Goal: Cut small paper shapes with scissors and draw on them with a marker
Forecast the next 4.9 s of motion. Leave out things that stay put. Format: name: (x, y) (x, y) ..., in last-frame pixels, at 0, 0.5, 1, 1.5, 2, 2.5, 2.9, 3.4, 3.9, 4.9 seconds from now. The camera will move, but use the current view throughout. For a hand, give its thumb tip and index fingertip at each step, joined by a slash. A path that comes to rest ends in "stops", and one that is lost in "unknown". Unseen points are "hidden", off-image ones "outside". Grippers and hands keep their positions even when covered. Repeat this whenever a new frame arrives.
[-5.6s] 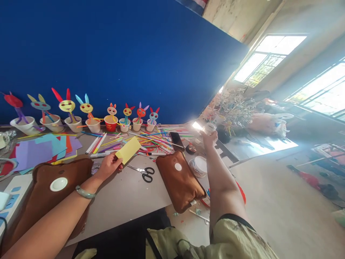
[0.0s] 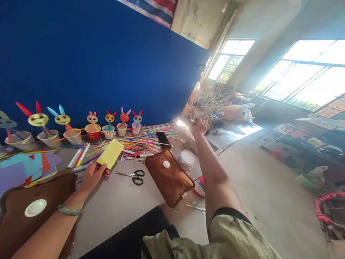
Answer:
clear water bottle: (203, 121) (196, 124) stops
black smartphone: (163, 140) (163, 140) (158, 131) (150, 119) (123, 155) (123, 154) (119, 153) stops
left hand: (108, 163)/(107, 164) (107, 163)/(103, 158) (104, 159)/(97, 151) (106, 160)/(105, 154) (123, 181)/(122, 163) (123, 178)/(121, 161) (120, 172)/(117, 158) (118, 170)/(115, 155) stops
right hand: (189, 123)/(191, 121) (165, 134)/(170, 134) unknown

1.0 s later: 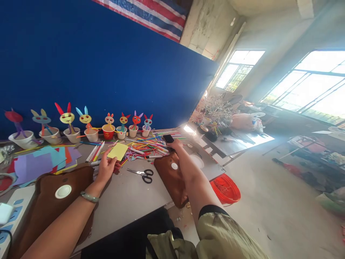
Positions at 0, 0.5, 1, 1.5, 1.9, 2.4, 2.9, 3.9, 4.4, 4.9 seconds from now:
black smartphone: (167, 134) (162, 122) (135, 154) (135, 153) (131, 152) (131, 150) (129, 150) (131, 150) stops
left hand: (118, 156)/(111, 149) (120, 157)/(118, 152) (134, 177)/(134, 162) (134, 175)/(132, 159) (132, 169)/(129, 156) (130, 168)/(126, 154) (129, 166)/(124, 153) (129, 166)/(125, 153) (129, 166)/(125, 152) (130, 170)/(128, 156)

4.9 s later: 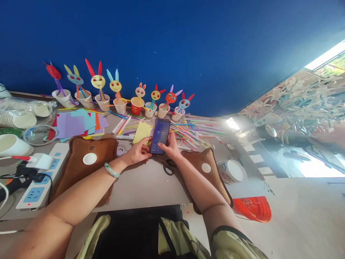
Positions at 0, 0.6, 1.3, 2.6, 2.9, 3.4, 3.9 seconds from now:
black smartphone: (160, 136) (159, 140) (167, 182) (157, 192) stops
left hand: (153, 156)/(153, 140) (154, 161)/(154, 144) (153, 166)/(156, 159) (151, 155)/(150, 152) (151, 154)/(149, 151) stops
right hand: (158, 143)/(164, 133) (159, 143)/(164, 136) (168, 189)/(170, 173) (165, 193)/(164, 180) (167, 190)/(164, 178) (167, 188)/(164, 178) (170, 189)/(166, 179)

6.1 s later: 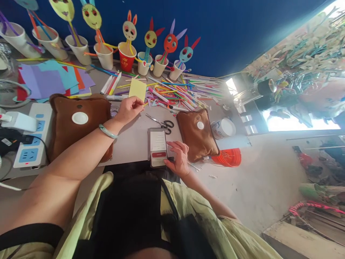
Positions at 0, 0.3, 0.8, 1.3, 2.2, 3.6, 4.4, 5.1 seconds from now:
right hand: (164, 159)/(169, 150) (163, 159)/(168, 149) (162, 159)/(168, 149) (161, 160)/(168, 146) (158, 157)/(166, 142) (166, 166)/(170, 150) (165, 168)/(168, 154) (171, 171)/(172, 166)

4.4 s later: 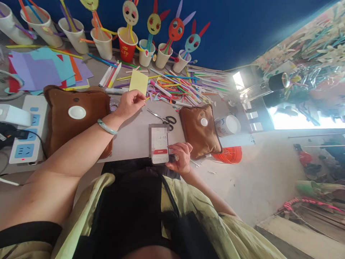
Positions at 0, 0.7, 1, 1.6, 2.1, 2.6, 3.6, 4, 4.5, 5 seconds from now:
right hand: (167, 166)/(170, 152) (172, 169)/(173, 164) (171, 170)/(172, 169) (167, 168)/(168, 169) (171, 159)/(164, 161) (170, 160)/(164, 159) (170, 163)/(164, 158) stops

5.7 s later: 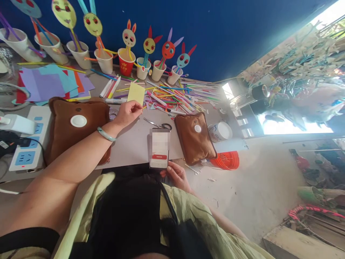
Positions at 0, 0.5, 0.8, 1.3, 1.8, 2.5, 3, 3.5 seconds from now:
black smartphone: (160, 149) (162, 147) (163, 147) (170, 142) (205, 120) (209, 106) (209, 104) hidden
right hand: (168, 167)/(163, 162) (169, 166)/(165, 161) (171, 165)/(166, 161) (177, 160)/(173, 155) (210, 135)/(209, 135) (215, 112)/(219, 113) (220, 99)/(218, 100) unknown

